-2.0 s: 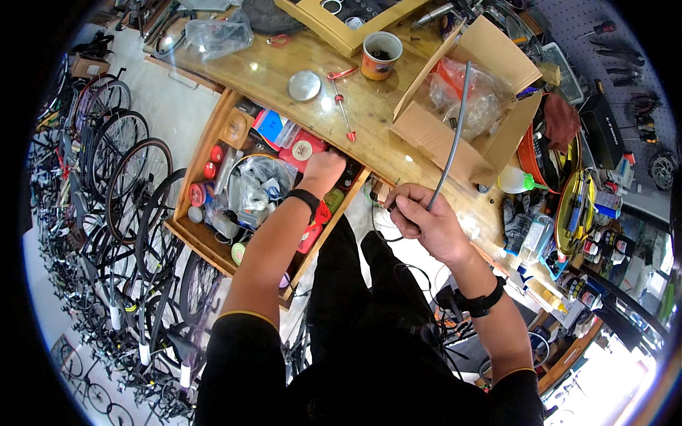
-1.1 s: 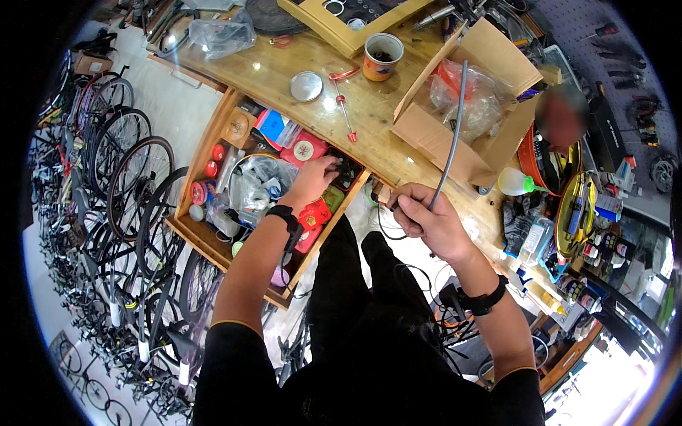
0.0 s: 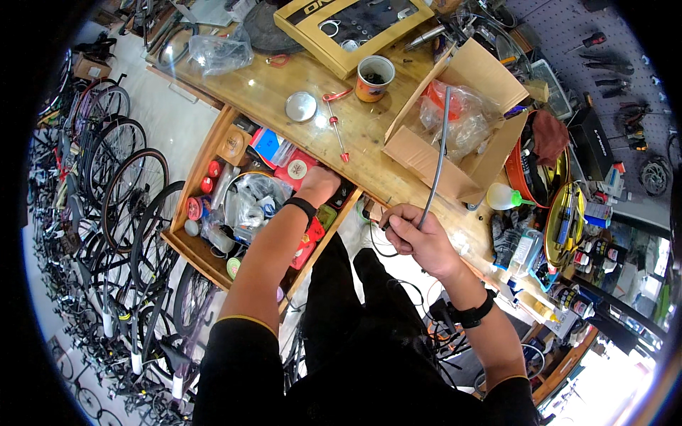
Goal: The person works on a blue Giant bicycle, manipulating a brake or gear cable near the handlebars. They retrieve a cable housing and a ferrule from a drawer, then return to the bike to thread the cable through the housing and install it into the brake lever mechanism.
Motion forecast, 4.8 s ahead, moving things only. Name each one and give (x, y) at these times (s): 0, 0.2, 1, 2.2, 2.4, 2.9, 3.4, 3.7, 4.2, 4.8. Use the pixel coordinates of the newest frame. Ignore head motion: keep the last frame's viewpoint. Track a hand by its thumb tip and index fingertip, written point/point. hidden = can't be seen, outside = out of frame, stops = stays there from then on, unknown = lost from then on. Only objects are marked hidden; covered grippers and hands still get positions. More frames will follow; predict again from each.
left hand: (329, 184)/(328, 185) (326, 185)/(326, 185) (331, 191)/(330, 185) (334, 192)/(335, 185) (333, 193)/(335, 187) (324, 178)/(329, 170) (331, 187)/(330, 186) (332, 182)/(333, 180) (330, 194)/(333, 183) (329, 189)/(330, 186)

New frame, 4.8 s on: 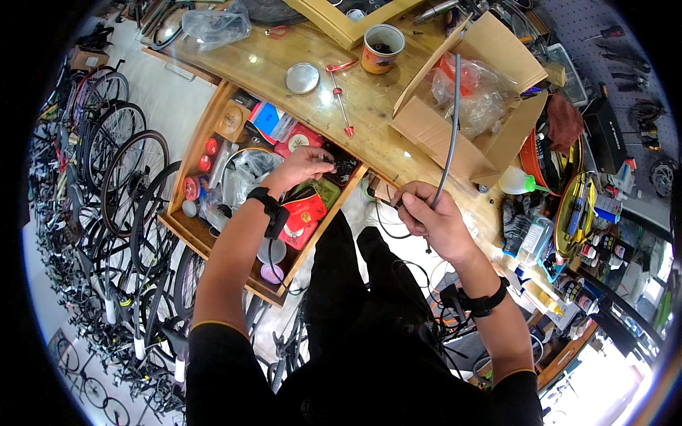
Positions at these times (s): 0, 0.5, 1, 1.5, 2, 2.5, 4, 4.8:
gray cable housing: (451, 152) (446, 155) (406, 150) (394, 151) (436, 183) (510, 218) outside outside
small black ferrule: (332, 163) (337, 161) (348, 185) (355, 180) hidden hidden hidden hidden
left hand: (332, 166)/(334, 162) (339, 166)/(339, 161) (343, 181)/(338, 208) (348, 172)/(344, 205) (337, 173)/(330, 163) (460, 248)/(460, 241) (443, 425)/(445, 425) outside
right hand: (405, 195)/(396, 204) (405, 196)/(395, 205) (372, 188)/(365, 194) (363, 179)/(359, 183) (401, 191)/(384, 200) (473, 255)/(448, 271) (436, 425)/(443, 422) outside

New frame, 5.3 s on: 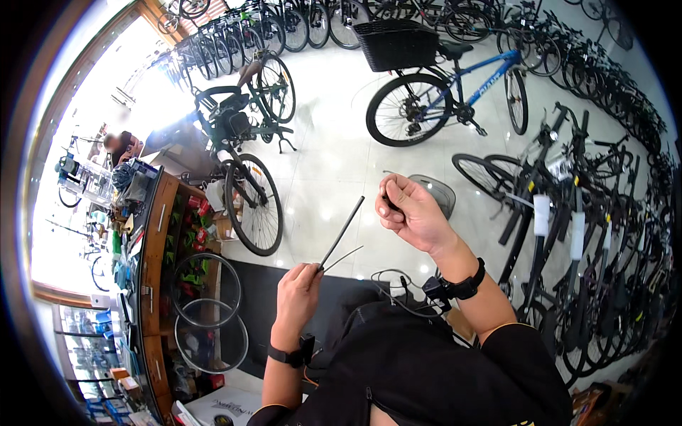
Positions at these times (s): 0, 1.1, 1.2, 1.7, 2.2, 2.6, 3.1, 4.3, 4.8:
gray cable housing: (323, 262) (307, 46) (310, 39) (319, 24) (322, 14) outside outside (484, 0) (501, 29)
left hand: (320, 271)/(319, 269) (304, 64)/(303, 62) (306, 56)/(306, 55) (311, 38)/(312, 37) (318, 16)/(319, 16) outside outside (488, 2)/(488, 4) (499, 29)/(501, 30)
right hand: (393, 182)/(387, 194) (332, 13)/(331, 19) (334, 8)/(333, 14) (340, 3)/(340, 8) outside outside outside (477, 8)/(476, 9) (473, 33)/(472, 35)

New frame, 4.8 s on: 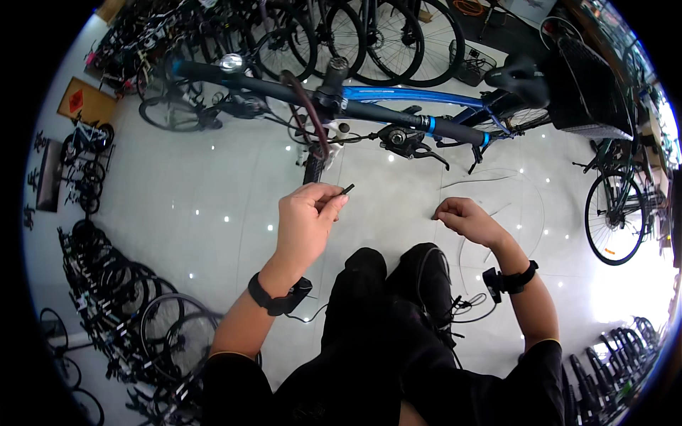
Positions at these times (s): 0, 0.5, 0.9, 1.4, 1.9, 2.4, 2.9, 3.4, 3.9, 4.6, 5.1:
gray cable housing: (334, 202) (352, 174) (373, 228) (364, 210) (370, 203) (376, 198) (383, 200) (391, 201) (399, 203) (402, 215) (365, 216)
thin steel brake cable: (536, 192) (536, 192) (536, 192) (536, 192) (544, 226) (534, 239) (535, 230) (488, 223) (406, 199) (448, 229) (449, 246)
left hand: (344, 198)/(340, 193) (366, 176)/(363, 172) (375, 217)/(377, 213) (365, 186)/(368, 183) (367, 180)/(369, 176) (394, 187)/(393, 185) (438, 200)/(443, 184) (482, 229)/(496, 202) (390, 217)/(388, 210) (398, 217)/(399, 221) (371, 231)/(370, 237)
right hand: (441, 217)/(438, 221) (458, 192)/(457, 194) (455, 248)/(454, 249) (459, 274)/(465, 280) (467, 306)/(466, 308) (537, 328)/(535, 324) (574, 238)/(575, 234) (408, 217)/(405, 220) (382, 229)/(379, 229) (546, 241)/(544, 239) (585, 252)/(588, 246)

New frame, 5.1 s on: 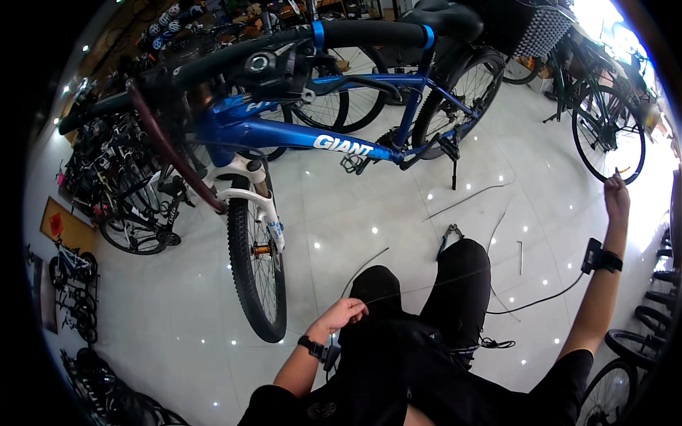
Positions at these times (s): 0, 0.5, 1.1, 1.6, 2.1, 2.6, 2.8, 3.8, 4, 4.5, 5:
gray cable housing: (345, 290) (328, 314) stops
thin steel brake cable: (469, 275) (476, 242) (439, 265) (375, 225) (381, 198) (433, 186) (438, 177) (318, 130) (296, 103) (274, 96) (270, 95)
black brake lever: (357, 83) (357, 83) (357, 83) (357, 83) (357, 83) (362, 73) (363, 74) (364, 56) (360, 59) (357, 83) (354, 82)
left hand: (361, 306)/(364, 314) (331, 356)/(327, 355) (327, 362)/(323, 360) (332, 181)/(331, 155) (324, 136)/(330, 132) (344, 113)/(352, 114) (348, 106)/(356, 108) (284, 133)/(285, 127) (264, 115)/(257, 115) (239, 105)/(231, 105) (229, 110)/(223, 110)
right hand: (614, 173)/(612, 165) (613, 96)/(600, 78) (494, 76)/(459, 66) (385, 239)/(377, 241) (406, 93)/(411, 37) (382, 77)/(365, 19) (384, 76)/(367, 17) (390, 55)/(364, 15) (387, 65)/(364, 16) (383, 86)/(373, 15) (378, 95)/(382, 18)

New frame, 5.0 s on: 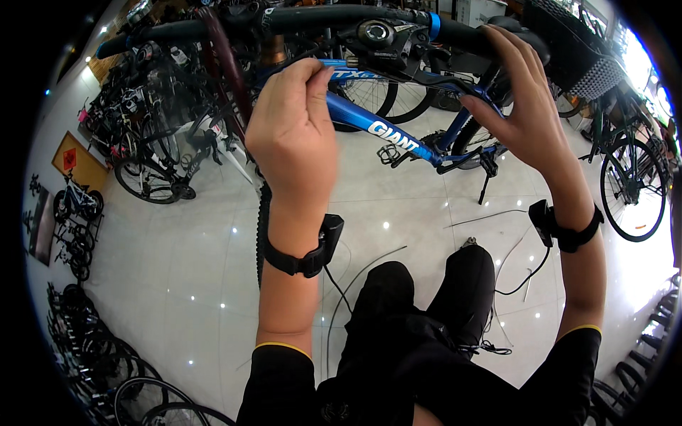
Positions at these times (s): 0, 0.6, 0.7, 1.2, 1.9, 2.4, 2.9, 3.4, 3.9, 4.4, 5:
thin steel brake cable: (334, 69) (304, 71) (299, 72) (300, 69) (291, 70) (301, 74) (321, 78) (327, 63) (325, 64) (334, 69) (323, 68)
black brake lever: (450, 82) (447, 80) (442, 78) (445, 80) (446, 83) (441, 89) (450, 87) (450, 85) (456, 86) (467, 74) (462, 67)
left hand: (325, 69)/(318, 67) (296, 79)/(295, 71) (294, 79)/(292, 72) (293, 70)/(289, 68) (285, 73)/(278, 75) (297, 78)/(289, 74) (316, 80)/(309, 80) (319, 63)/(311, 73) (316, 64)/(309, 74) (323, 69)/(314, 75) (320, 76)/(311, 67)
right hand: (468, 101)/(490, 33) (479, 92)/(512, 28) (470, 91)/(495, 24) (466, 93)/(489, 31) (475, 102)/(491, 33) (454, 99)/(473, 23) (461, 97)/(471, 21) (468, 100)/(476, 25) (472, 101)/(479, 24) (469, 91)/(480, 37) (494, 76)/(493, 58)

